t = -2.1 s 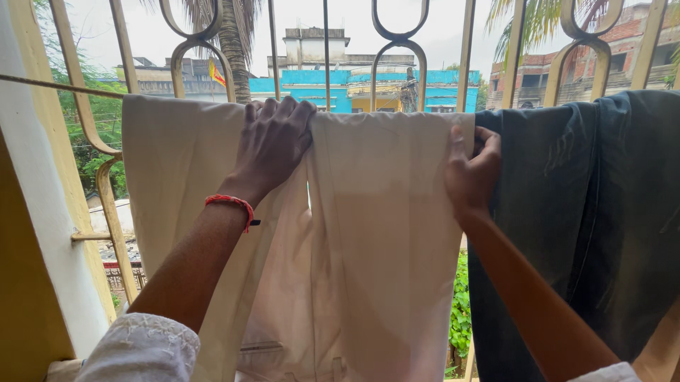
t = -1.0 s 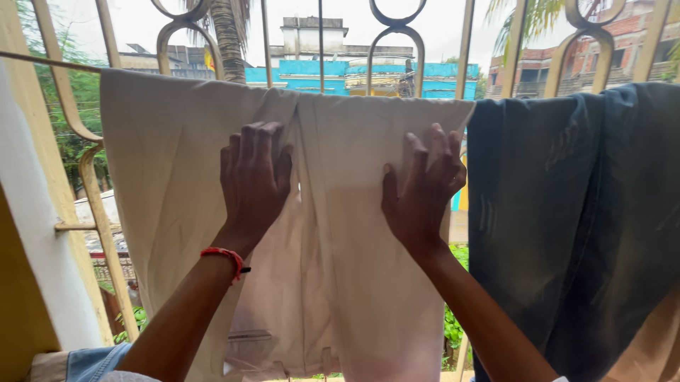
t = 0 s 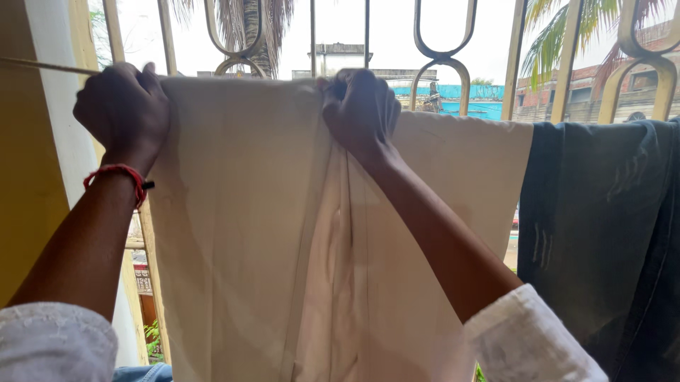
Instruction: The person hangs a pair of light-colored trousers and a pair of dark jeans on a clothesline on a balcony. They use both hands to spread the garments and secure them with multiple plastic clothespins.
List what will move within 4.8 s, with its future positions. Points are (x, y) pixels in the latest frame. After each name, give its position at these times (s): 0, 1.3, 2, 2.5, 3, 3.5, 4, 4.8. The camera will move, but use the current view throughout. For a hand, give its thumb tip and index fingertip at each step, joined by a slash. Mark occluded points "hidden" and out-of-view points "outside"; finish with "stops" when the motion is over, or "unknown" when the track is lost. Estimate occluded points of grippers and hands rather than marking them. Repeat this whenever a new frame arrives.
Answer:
light beige trousers: (335, 239) (328, 254) (336, 255) (334, 263) (334, 263) (334, 268) (335, 270) (325, 257)
left hand: (147, 65)/(142, 90) (154, 154)/(140, 165) (153, 119)/(156, 130) (206, 174)/(165, 151) (327, 135)/(319, 119) (341, 154)/(315, 127) (341, 142)/(321, 132) (342, 228)/(311, 180)
right hand: (323, 77)/(332, 101) (288, 166)/(297, 168) (311, 140)/(324, 119) (336, 178)/(347, 163) (344, 177)/(366, 166) (351, 156)/(362, 164) (380, 158)/(389, 156) (423, 159)/(453, 139)

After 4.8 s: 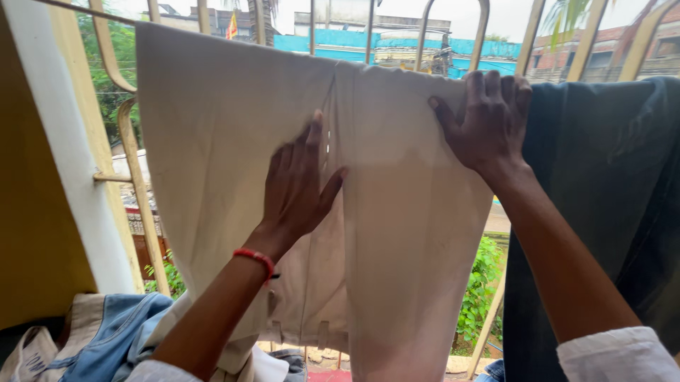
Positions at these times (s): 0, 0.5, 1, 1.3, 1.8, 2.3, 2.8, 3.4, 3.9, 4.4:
light beige trousers: (324, 202) (327, 203) (330, 201) (328, 197) (335, 204) (341, 208) (339, 209) (336, 198) (324, 208) (326, 209)
left hand: (344, 171)/(313, 117) (159, 167)/(117, 153) (157, 182)/(182, 179) (156, 204)/(163, 198) (164, 205)/(191, 217) (182, 279)/(186, 275) (179, 326)/(178, 324) (175, 351)/(166, 327) outside/(198, 344) outside/(192, 360)
right hand: (435, 103)/(471, 82) (298, 173)/(307, 139) (258, 211)/(311, 180) (274, 220)/(274, 221) (276, 216)/(266, 219) (278, 255)/(285, 266) (265, 315)/(276, 328) (256, 375)/(263, 377) (214, 380)/(207, 349) outside/(211, 379)

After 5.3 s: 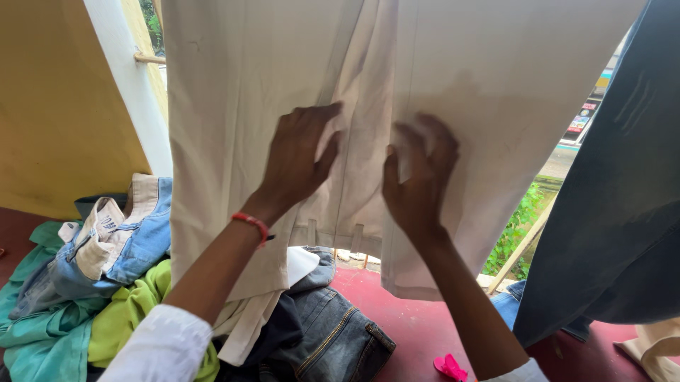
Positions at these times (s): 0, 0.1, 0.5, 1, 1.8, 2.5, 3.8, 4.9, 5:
light beige trousers: (367, 111) (367, 111) (351, 118) (356, 115) (350, 117) (360, 114) (386, 109) stops
left hand: (338, 135)/(339, 105) (361, 130)/(360, 96) (423, 125)/(390, 85) (413, 168)/(406, 171) (391, 237)/(382, 236) (379, 106)/(380, 74) outside outside outside
right hand: (391, 152)/(398, 128) (417, 143)/(434, 115) (530, 131)/(580, 98) (513, 170)/(506, 170) (470, 238)/(467, 235) (447, 147)/(451, 119) outside outside outside

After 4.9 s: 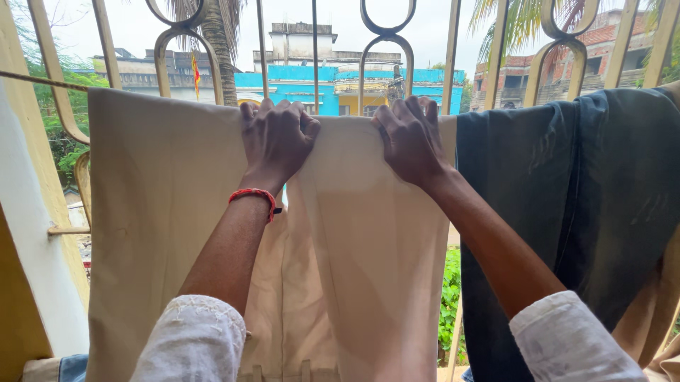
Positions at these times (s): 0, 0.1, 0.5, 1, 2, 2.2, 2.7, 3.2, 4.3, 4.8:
light beige trousers: (282, 244) (283, 244) (276, 244) (264, 245) (268, 232) (275, 235) (298, 242) (302, 235) (325, 210) (325, 210)
dark blue jeans: (565, 223) (565, 223) (569, 223) (562, 229) (551, 238) (538, 248) (538, 243) (516, 234) (472, 230) (477, 221)
khaki brown trousers: (653, 308) (653, 308) (653, 308) (653, 308) (653, 308) (653, 308) (653, 308) (653, 308) outside outside
left hand: (312, 121)/(303, 130) (312, 119)/(305, 132) (322, 109)/(295, 125) (332, 148)/(329, 107) (425, 144)/(401, 125) (433, 145)/(418, 117) (433, 131)/(404, 126) (403, 118)/(387, 108) (509, 125)/(490, 103) (513, 125)/(494, 103)
right hand: (376, 121)/(379, 119) (387, 119)/(392, 116) (438, 115)/(444, 124) (427, 117)/(430, 125) (423, 118)/(435, 129) (432, 122)/(439, 121) (524, 116)/(530, 95) (533, 114)/(529, 88) (599, 104)/(596, 77) (620, 83)/(619, 83)

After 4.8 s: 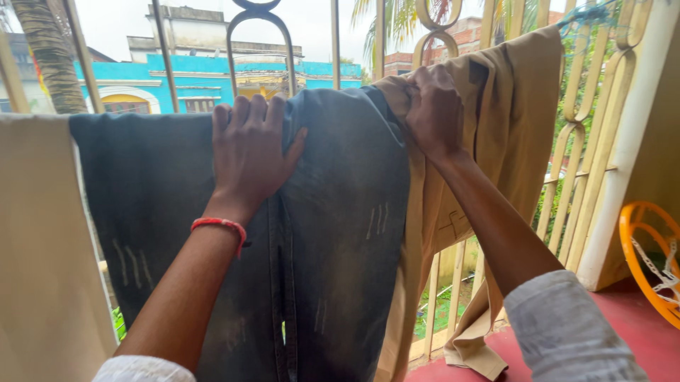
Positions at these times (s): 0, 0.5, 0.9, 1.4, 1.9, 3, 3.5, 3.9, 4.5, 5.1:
dark blue jeans: (274, 244) (279, 239) (279, 229) (271, 208) (261, 215) (281, 250) (291, 246) (292, 242) (292, 237) (287, 240)
khaki brown trousers: (489, 180) (476, 195) (482, 198) (481, 196) (485, 192) (479, 210) stops
left hand: (303, 130)/(278, 104) (317, 131)/(291, 108) (314, 129)/(286, 106) (385, 116)/(353, 89) (375, 127)/(364, 79) (282, 148)/(266, 123) (311, 125)/(295, 117) (280, 103)/(272, 98) (285, 96)/(279, 103) (287, 106)/(269, 96)
right hand: (410, 84)/(411, 85) (472, 71)/(475, 69) (486, 56)/(498, 58) (466, 103)/(470, 62) (420, 118)/(441, 78) (381, 119)/(393, 101) (397, 107)/(395, 115) (419, 76)/(415, 93) (415, 62)/(424, 76) (408, 84)/(421, 79)

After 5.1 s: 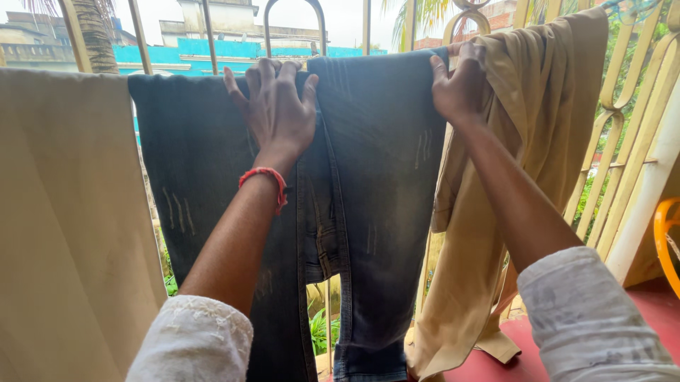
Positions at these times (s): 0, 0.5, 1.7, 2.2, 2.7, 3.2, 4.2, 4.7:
dark blue jeans: (313, 212) (312, 220) (318, 222) (313, 218) (322, 224) (324, 222) (339, 225) (345, 230)
left hand: (316, 79)/(298, 70) (318, 109)/(305, 79) (320, 99)/(302, 101) (307, 97)/(296, 77) (320, 79)/(306, 83) (321, 71)/(308, 82) (263, 102)/(244, 76) (245, 151)/(213, 88)
right hand: (436, 57)/(449, 52) (438, 78)/(444, 84) (447, 53)/(459, 62) (321, 101)/(327, 72) (319, 101)/(325, 80) (319, 99)/(321, 80) (344, 73)/(343, 62) (334, 101)/(354, 89)

